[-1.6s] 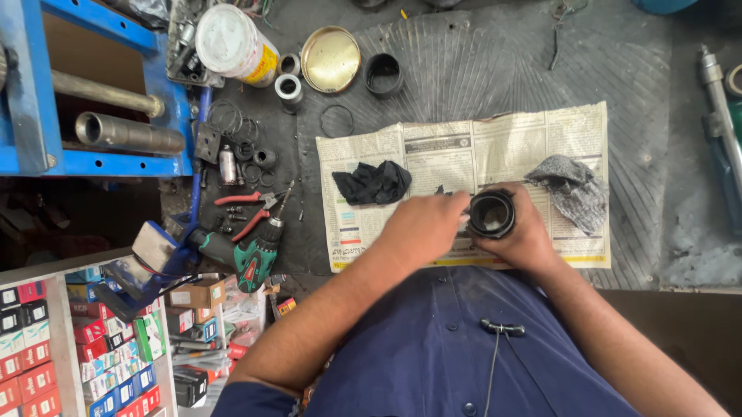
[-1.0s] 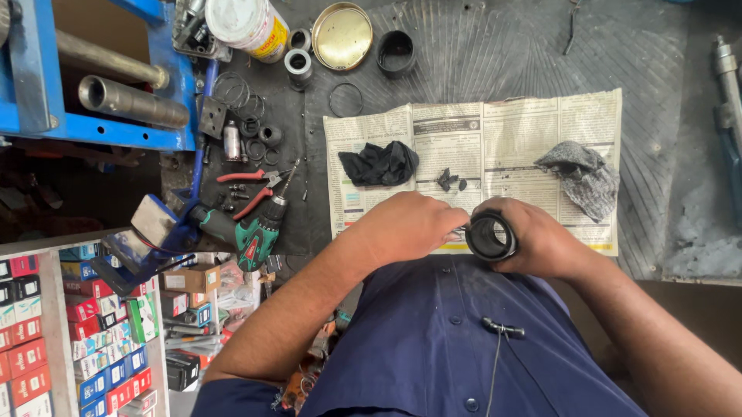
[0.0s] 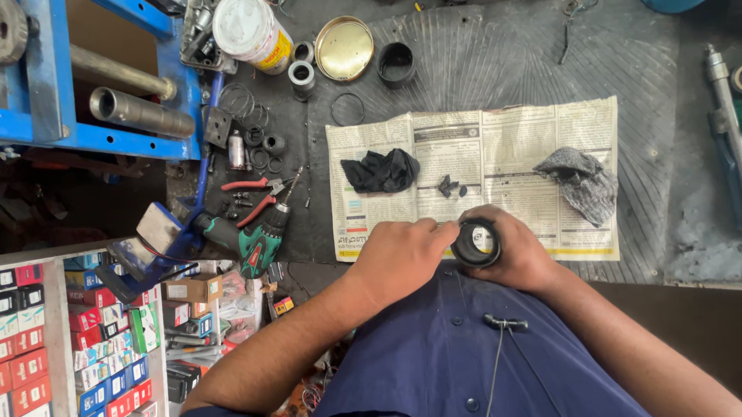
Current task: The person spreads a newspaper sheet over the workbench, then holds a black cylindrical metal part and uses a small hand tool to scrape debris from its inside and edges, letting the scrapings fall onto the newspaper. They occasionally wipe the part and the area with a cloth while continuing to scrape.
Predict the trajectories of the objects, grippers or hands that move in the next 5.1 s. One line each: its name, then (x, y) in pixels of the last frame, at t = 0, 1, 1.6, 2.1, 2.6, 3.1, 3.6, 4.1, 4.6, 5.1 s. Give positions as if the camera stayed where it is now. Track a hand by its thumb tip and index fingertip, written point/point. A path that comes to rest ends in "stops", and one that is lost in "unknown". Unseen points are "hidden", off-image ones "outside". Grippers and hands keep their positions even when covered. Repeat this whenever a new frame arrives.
black cylindrical metal part: (477, 243) (468, 234) (467, 219) (467, 221) (483, 211) (473, 217) (470, 229) (480, 205) (488, 209) (489, 201)
small metal scraping tool: hidden hidden (444, 220) (444, 219) (451, 206) (453, 213) (446, 231) (459, 210) (465, 217) (474, 228)
left hand: (437, 244)/(447, 232) (432, 228)/(427, 225) (438, 225)/(427, 223) (434, 219)/(421, 225) (443, 211)/(428, 213) (442, 222)/(430, 220) (435, 229)/(425, 229) (449, 219)/(437, 213) (460, 220)/(445, 218) (469, 230)/(458, 227)
right hand: (466, 271)/(473, 217) (468, 248)/(466, 210) (467, 229)/(467, 189) (469, 227)/(471, 192) (475, 215)/(486, 181) (481, 216)/(474, 193) (468, 238)/(467, 200) (477, 205)/(485, 178) (484, 213)/(485, 179) (479, 219)/(490, 175)

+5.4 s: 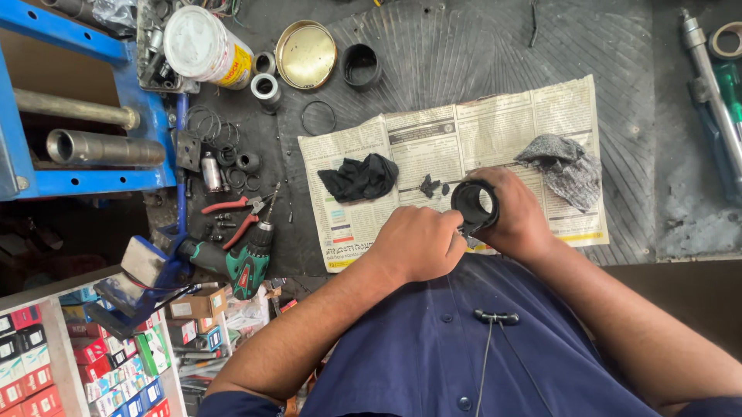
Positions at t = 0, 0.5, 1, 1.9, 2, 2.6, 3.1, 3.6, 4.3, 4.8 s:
black cylindrical metal part: (475, 205) (478, 208) (469, 213) (464, 217) (464, 217) (484, 202) (474, 188) (477, 200) (476, 195) (485, 180)
small metal scraping tool: (461, 229) (461, 235) (448, 240) (432, 235) (433, 233) (463, 228) (455, 211) (461, 224) (460, 220) (431, 201)
left hand: (459, 234)/(447, 233) (466, 241)/(450, 244) (447, 249)/(436, 244) (429, 239)/(415, 237) (429, 236)/(416, 236) (457, 231)/(438, 228) (454, 217)/(437, 219) (461, 229)/(443, 229) (461, 226)/(444, 228) (422, 207)/(427, 207)
right hand: (464, 219)/(475, 177) (464, 212)/(487, 179) (462, 244)/(463, 185) (462, 248)/(459, 199) (460, 245)/(461, 194) (473, 224)/(486, 177) (465, 215)/(487, 156) (468, 227)/(479, 172) (471, 222)/(481, 165) (469, 198)/(501, 156)

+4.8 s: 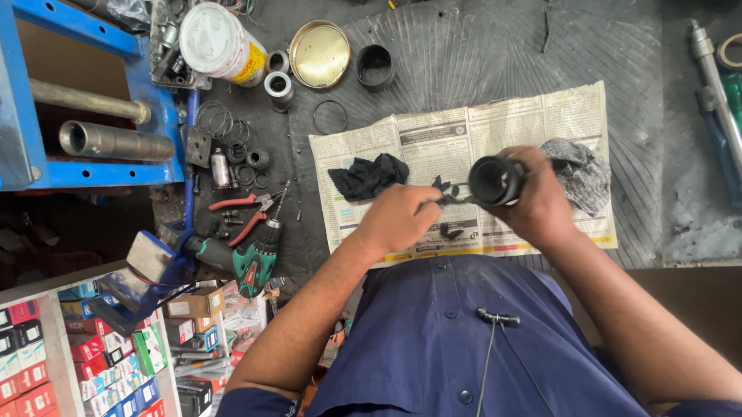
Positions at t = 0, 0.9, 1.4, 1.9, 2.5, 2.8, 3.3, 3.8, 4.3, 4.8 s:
black cylindrical metal part: (496, 182) (528, 156) (495, 179) (552, 159) (517, 182) (484, 197) stops
small metal scraping tool: (441, 202) (422, 206) (412, 201) (408, 206) (407, 213) (408, 199) (396, 219) (377, 222) (375, 187) (341, 216)
black cloth: (369, 176) (369, 176) (369, 176) (369, 176) (369, 176) (369, 176) (369, 176) (369, 176) (381, 175) (370, 199)
left hand: (432, 207)/(437, 207) (427, 211)/(426, 196) (417, 208)/(412, 192) (416, 208)/(409, 203) (426, 221)/(405, 208) (409, 222)/(407, 195) (383, 236)/(392, 222) (388, 226)/(385, 201) (385, 196)/(369, 180) (362, 213)/(360, 210)
right hand: (479, 200)/(513, 158) (513, 174)/(547, 125) (474, 192)/(503, 154) (543, 171)/(569, 140) (512, 202)/(543, 152) (575, 167)/(598, 149) (575, 178)/(599, 147) (544, 146)/(552, 126) (507, 198)/(512, 175) (393, 203)/(392, 198)

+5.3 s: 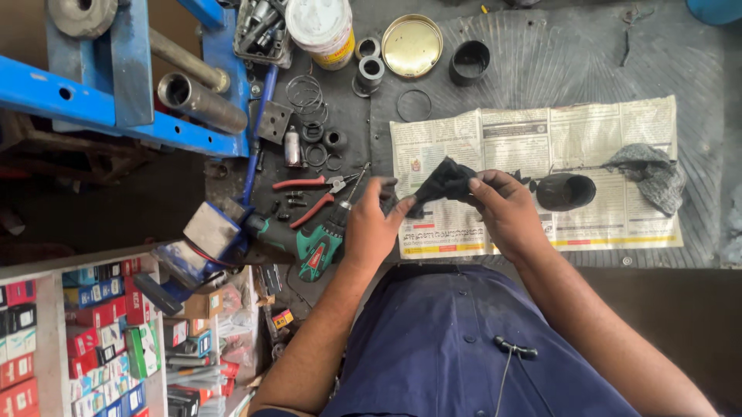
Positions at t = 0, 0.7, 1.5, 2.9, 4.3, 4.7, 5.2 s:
black cylindrical metal part: (565, 191) (565, 191) (565, 191) (565, 191) (628, 230) (609, 225) (590, 210)
small metal scraping tool: (387, 195) hidden hidden (440, 198) (545, 241) (567, 241) (554, 206)
black cloth: (444, 183) (433, 192) (430, 195) (437, 192) stops
left hand: (413, 199)/(394, 183) (431, 218)/(417, 192) (429, 248)/(443, 196) (452, 200)/(455, 182) (574, 257)/(568, 234) (587, 249)/(594, 226) (546, 222)/(552, 205)
right hand: (474, 180)/(470, 181) (443, 200)/(455, 182) (447, 204)/(448, 177) (539, 217)/(588, 164) (670, 244)/(600, 203) (653, 237)/(582, 201) (616, 222)/(570, 189)

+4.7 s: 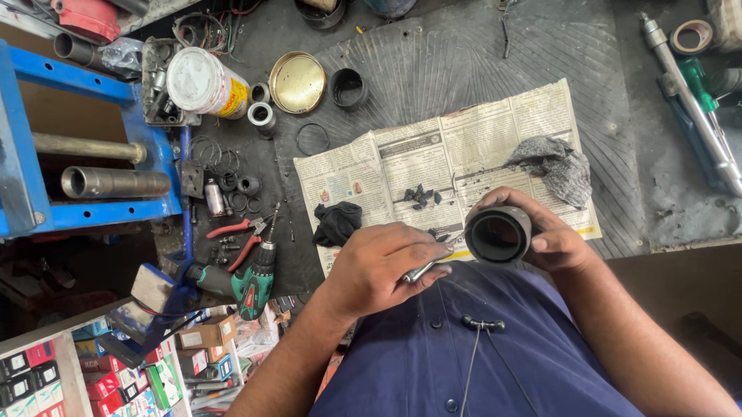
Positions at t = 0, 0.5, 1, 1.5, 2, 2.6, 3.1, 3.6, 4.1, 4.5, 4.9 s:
black cylindrical metal part: (499, 234) (484, 219) (481, 209) (487, 207) (488, 217) (497, 211) (518, 184) (517, 196) (501, 192) (508, 203) (508, 203)
small metal scraping tool: (422, 270) (442, 222) (456, 248) (449, 233) (445, 221) (459, 230) (453, 238) (431, 214) (425, 209) (424, 220) (422, 217)
grey knit rag: (555, 167) (555, 167) (555, 167) (555, 167) (555, 167) (555, 167) (555, 167) (555, 167) (555, 167) (553, 162) (494, 201)
left hand: (447, 275)/(444, 253) (438, 240)/(438, 223) (463, 252)/(456, 241) (464, 235)/(449, 230) (450, 219)/(445, 218) (461, 231)/(457, 219) (464, 243)/(452, 234) (430, 222)/(430, 211) (419, 227)/(426, 198) (424, 228)/(423, 215) (428, 230)/(428, 220)
right hand: (537, 243)/(484, 207) (507, 229)/(473, 195) (488, 178)/(476, 183) (483, 184)/(484, 185) (479, 189)/(484, 199) (503, 187)/(490, 186) (537, 157)/(516, 160) (534, 169)/(514, 169) (501, 203)/(510, 169) (564, 190)/(579, 161) (491, 233)/(494, 220)

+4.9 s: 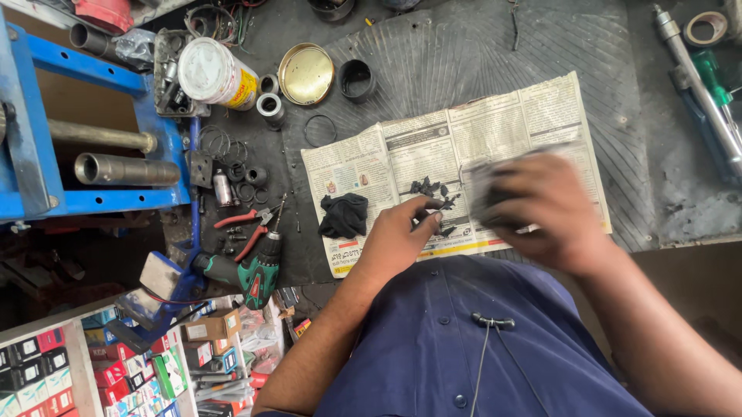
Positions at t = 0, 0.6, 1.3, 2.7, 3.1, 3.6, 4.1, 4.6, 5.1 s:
black cylindrical metal part: (515, 195) (515, 195) (515, 195) (515, 195) (521, 210) (513, 178) (511, 175) (507, 175) (515, 171)
small metal scraping tool: (428, 210) (392, 207) (386, 197) (388, 213) (390, 227) (439, 229) (464, 217) (452, 230) (458, 215)
grey knit rag: (501, 192) (433, 197) (430, 187) (663, 106) stops
left hand: (434, 222)/(434, 213) (397, 219)/(397, 201) (409, 199)/(410, 186) (392, 220)/(384, 199) (409, 231)/(408, 216) (457, 231)/(454, 206) (470, 225)/(471, 203) (468, 229)/(464, 212) (467, 223)/(469, 197)
right hand: (497, 224)/(500, 210) (467, 200)/(454, 183) (469, 189)/(457, 162) (529, 230)/(543, 146) (561, 213)/(513, 175) (562, 147)/(498, 160) (555, 140)/(492, 158) (551, 141)/(489, 159) (567, 141)/(502, 150)

